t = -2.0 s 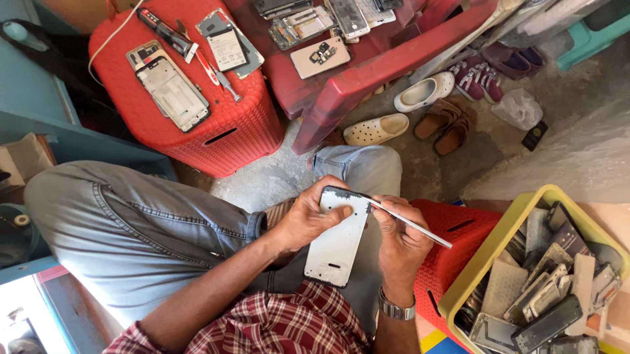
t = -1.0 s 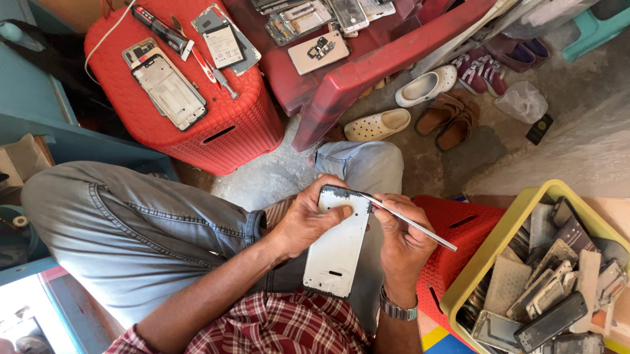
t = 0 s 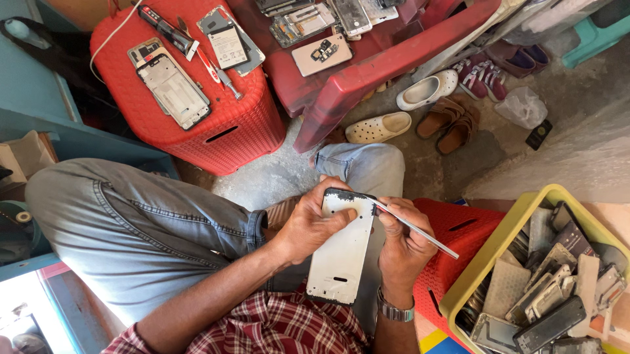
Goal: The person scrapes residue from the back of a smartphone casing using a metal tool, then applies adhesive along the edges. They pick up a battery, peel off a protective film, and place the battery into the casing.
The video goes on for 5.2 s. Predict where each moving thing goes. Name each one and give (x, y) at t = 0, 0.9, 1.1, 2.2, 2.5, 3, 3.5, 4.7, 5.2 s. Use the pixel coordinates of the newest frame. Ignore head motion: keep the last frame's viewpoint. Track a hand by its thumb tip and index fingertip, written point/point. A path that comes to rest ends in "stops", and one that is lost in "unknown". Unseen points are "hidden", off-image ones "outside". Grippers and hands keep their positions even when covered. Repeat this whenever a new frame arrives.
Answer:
white smartphone casing with black edges: (341, 247) (342, 246) (342, 246) (348, 230) (345, 228) (341, 229) (342, 229) (348, 235) (346, 235)
metal utility knife: (416, 229) (416, 229) (416, 229) (387, 240) (361, 243) (357, 243) (355, 243) (397, 242) (405, 245)
left hand: (353, 214)/(352, 202) (355, 215)/(353, 203) (355, 216)/(353, 203) (344, 202)/(347, 180) (336, 214)/(346, 180) (336, 219)/(346, 181) (337, 217)/(347, 181) (335, 218)/(344, 181) (333, 211)/(347, 177)
right hand: (381, 215)/(391, 207) (383, 214)/(393, 208) (384, 214)/(394, 208) (365, 214)/(379, 211) (339, 213)/(347, 201) (335, 214)/(342, 201) (331, 214)/(337, 203) (379, 212)/(385, 201) (381, 217)/(386, 203)

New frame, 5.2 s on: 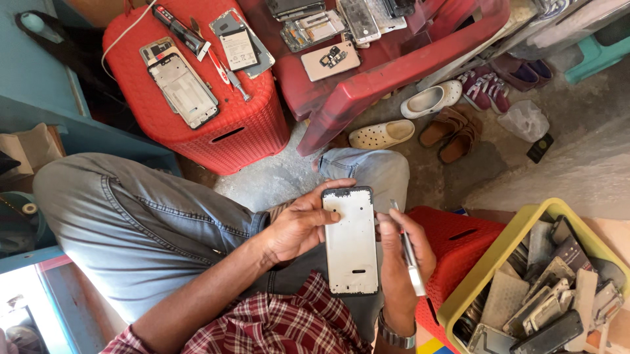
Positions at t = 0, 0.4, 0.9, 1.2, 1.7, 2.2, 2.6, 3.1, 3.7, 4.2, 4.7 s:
metal utility knife: (409, 254) (405, 242) stops
left hand: (339, 216)/(354, 183) (352, 202)/(356, 185) (353, 207)/(358, 192) stops
right hand: (387, 224)/(391, 211) (388, 218)/(390, 206) (374, 222)/(381, 210) (372, 221)/(380, 207) stops

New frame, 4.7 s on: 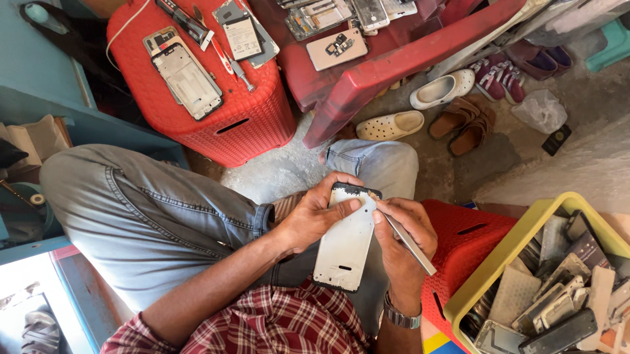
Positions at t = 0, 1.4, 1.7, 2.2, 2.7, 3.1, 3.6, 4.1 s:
white smartphone casing with black edges: (346, 238) (346, 237) (346, 238) (346, 239) (358, 211) (357, 224) (342, 234) (352, 224)
metal utility knife: (406, 237) (407, 237) (407, 237) (419, 236) (392, 194) outside hidden hidden
left hand: (358, 203)/(361, 189) (356, 203)/(362, 190) (356, 203)/(360, 189) (357, 207)/(359, 191) (373, 216)/(367, 199) (369, 216)/(362, 201) (355, 208)/(348, 196) (364, 204)/(358, 191)
right hand: (374, 216)/(380, 202) (375, 216)/(382, 203) (375, 216)/(382, 202) (391, 217)/(395, 208) (372, 204)/(345, 193) outside outside outside

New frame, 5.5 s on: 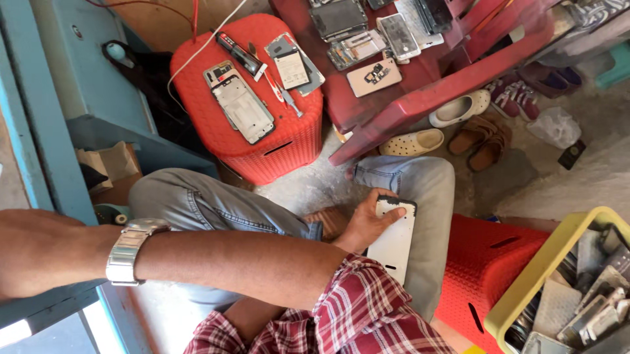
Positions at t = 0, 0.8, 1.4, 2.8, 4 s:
white smartphone casing with black edges: (392, 241) (395, 245) (412, 243) (415, 245) (404, 245)
metal utility knife: hidden (464, 211) (471, 238) (475, 245) (456, 246)
left hand: (406, 208)/(398, 197) (409, 214)/(401, 200) (425, 213)/(417, 201) (427, 218)/(420, 205) (405, 210)/(398, 199)
right hand: outside (477, 195)/(438, 200) (447, 226)/(451, 221) (446, 224)/(452, 217) (432, 221)/(439, 215)

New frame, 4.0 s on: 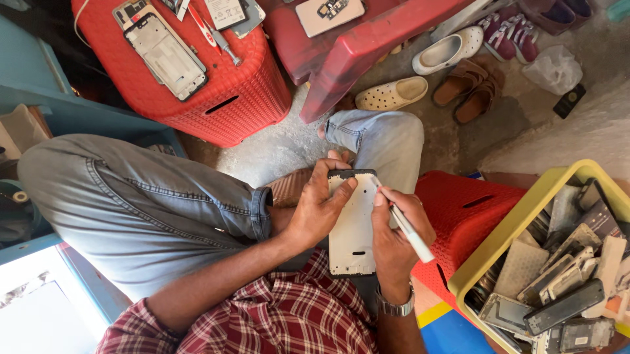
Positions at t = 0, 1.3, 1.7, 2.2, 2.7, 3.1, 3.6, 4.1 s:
white smartphone casing with black edges: (351, 224) (348, 225) (347, 225) (348, 224) (349, 224) (351, 224) (343, 219) (361, 193)
metal utility knife: (405, 224) (382, 225) (381, 225) (385, 226) (383, 227) (388, 228) (406, 221) (429, 200)
left hand: (352, 183)/(345, 171) (351, 183)/(343, 170) (351, 183)/(343, 170) (351, 183)/(344, 170) (352, 183)/(345, 172) (353, 184)/(346, 173) (348, 179)/(342, 171) (372, 173)/(366, 153)
right hand: (378, 195)/(386, 189) (367, 202)/(372, 186) (365, 203)/(371, 186) (370, 203)/(376, 186) (367, 202)/(373, 187) (373, 203)/(379, 186) (387, 202)/(391, 186) (404, 182)/(416, 168)

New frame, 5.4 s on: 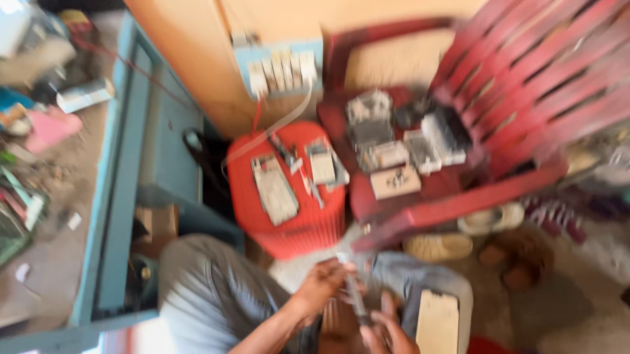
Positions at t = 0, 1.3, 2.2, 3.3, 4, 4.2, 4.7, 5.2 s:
metal utility knife: (355, 295) hidden hidden (247, 211) stops
red and black adhesive tube: (285, 151) (285, 151) (285, 151) (269, 167) (401, 343) (415, 351) outside outside
left hand: (349, 267)/(359, 266) (240, 199)/(241, 206) (257, 166)/(253, 170) (272, 153)/(271, 162) outside/(396, 328) (384, 331)/(393, 319) (385, 347)/(388, 341) (286, 190)/(280, 185)
right hand: (369, 306)/(365, 296) (370, 287)/(374, 281) (418, 337)/(425, 332) unknown

